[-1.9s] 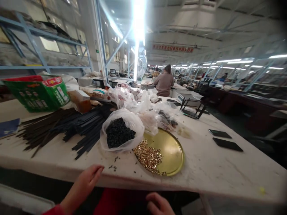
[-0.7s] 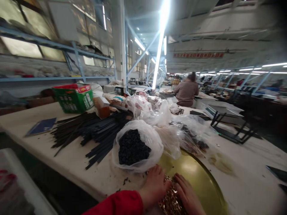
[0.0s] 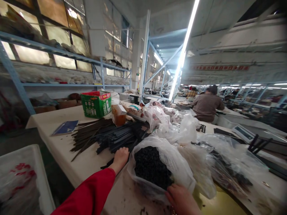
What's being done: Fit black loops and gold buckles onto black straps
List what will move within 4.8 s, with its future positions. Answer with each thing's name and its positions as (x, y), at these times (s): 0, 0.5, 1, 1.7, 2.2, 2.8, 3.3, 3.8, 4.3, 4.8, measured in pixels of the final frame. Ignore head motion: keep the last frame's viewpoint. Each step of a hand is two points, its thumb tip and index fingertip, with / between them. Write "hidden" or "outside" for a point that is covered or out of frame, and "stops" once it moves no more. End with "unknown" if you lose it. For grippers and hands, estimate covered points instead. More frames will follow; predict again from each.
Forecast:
black strap: hidden (118, 173) outside outside outside outside outside outside outside outside
small black loop: hidden hidden hidden hidden hidden (162, 188) (168, 187) (170, 212) outside outside
left hand: (130, 153)/(128, 152) (128, 148)/(127, 147) outside outside outside outside outside/(156, 211) outside outside outside
right hand: (166, 191)/(166, 198) outside outside outside (162, 193)/(160, 185) (164, 190)/(161, 188) (167, 188)/(167, 186) outside outside outside

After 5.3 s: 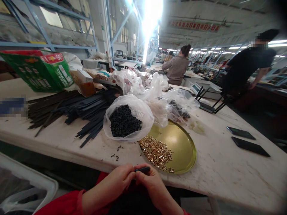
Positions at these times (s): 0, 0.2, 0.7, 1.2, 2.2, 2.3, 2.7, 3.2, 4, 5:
black strap: (135, 171) (134, 173) (129, 162) (132, 162) (138, 160) (139, 160) (134, 170) (132, 176) (128, 158) (119, 161)
gold buckle: hidden hidden hidden hidden (148, 152) (142, 158) (135, 168) (132, 175) hidden hidden
left hand: (135, 173)/(134, 181) (134, 177)/(138, 170) (131, 165)/(131, 169) (133, 165)/(137, 164) (143, 160)/(143, 163) (144, 161)/(142, 163) (138, 169)/(135, 173) (134, 178)/(129, 182) (130, 160)/(131, 163) (121, 160)/(120, 166)
right hand: (139, 171)/(139, 168) (138, 169)/(138, 168) (151, 146)/(151, 149) (154, 147)/(153, 149) (146, 153)/(148, 154) (143, 158)/(144, 160) (139, 168)/(139, 170) (132, 177)/(135, 177) (145, 145)/(144, 148) (150, 144)/(147, 143)

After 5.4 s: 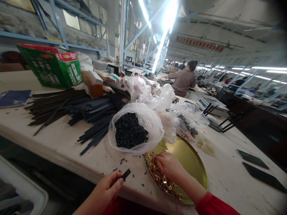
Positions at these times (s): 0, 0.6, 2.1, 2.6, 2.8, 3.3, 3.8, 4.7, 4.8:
black strap: (122, 178) (125, 169) (138, 206) outside outside outside outside outside outside
small black loop: hidden (145, 137) (145, 202) (141, 211) (139, 212) outside outside outside outside
left hand: (127, 178)/(124, 184) (129, 168)/(126, 175) (143, 201)/(140, 188) outside outside outside outside outside outside
right hand: (156, 158)/(153, 158) (145, 140)/(143, 137) (148, 198)/(144, 197) (147, 207)/(151, 213) (144, 205)/(146, 201) outside outside outside outside

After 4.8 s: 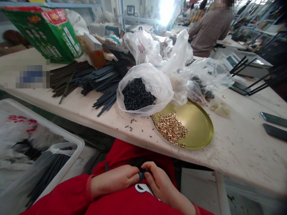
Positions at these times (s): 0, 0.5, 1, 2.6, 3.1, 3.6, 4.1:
black strap: (138, 173) (137, 173) (138, 166) (126, 121) stops
black strap: hidden hidden hidden (133, 129) (120, 128) (125, 142) (130, 151)
small black loop: (141, 176) (140, 176) hidden hidden (147, 126) stops
small black loop: hidden hidden hidden hidden (139, 103) (153, 111) (153, 126)
left hand: (143, 177)/(139, 187) (140, 178)/(137, 185) (141, 172)/(138, 179) (136, 129)/(135, 137) (129, 117)/(131, 121) (138, 126)/(141, 129) (146, 138)/(149, 139)
right hand: (146, 174)/(142, 169) (146, 177)/(141, 171) (144, 170)/(140, 166) (144, 113)/(140, 116) (140, 104)/(138, 104) (149, 113)/(155, 118) (154, 125)/(153, 127)

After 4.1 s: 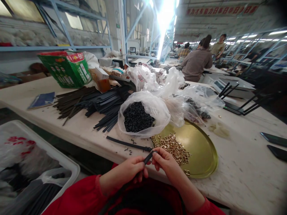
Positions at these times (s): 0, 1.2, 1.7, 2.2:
black strap: (130, 181) (114, 169) (121, 174) (128, 154)
small black loop: (153, 152) hidden hidden (161, 176)
left hand: (147, 165)/(150, 166) (111, 162)/(111, 170) (119, 161)/(122, 168) (135, 151)/(139, 151)

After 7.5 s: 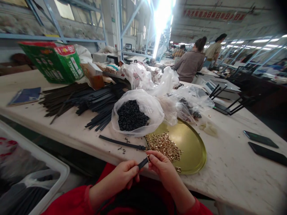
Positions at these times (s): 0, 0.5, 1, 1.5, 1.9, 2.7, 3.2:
black strap: (137, 169) (135, 169) (136, 173) (129, 157) (124, 141) (126, 142) (126, 148)
gold buckle: (148, 158) (139, 166) (138, 171) hidden hidden hidden hidden
small black loop: hidden hidden hidden hidden (135, 120) (134, 137) (133, 144)
left hand: (141, 168)/(141, 174) (141, 172)/(138, 172) (140, 175)/(136, 178) (132, 158)/(133, 160) (125, 141)/(125, 145) (130, 140)/(129, 144) (130, 148)/(130, 151)
right hand: (150, 156)/(147, 154) (139, 168)/(139, 168) (141, 175)/(141, 180) (140, 135)/(140, 140) (137, 123)/(135, 123) (135, 130)/(136, 134) (135, 145)/(134, 140)

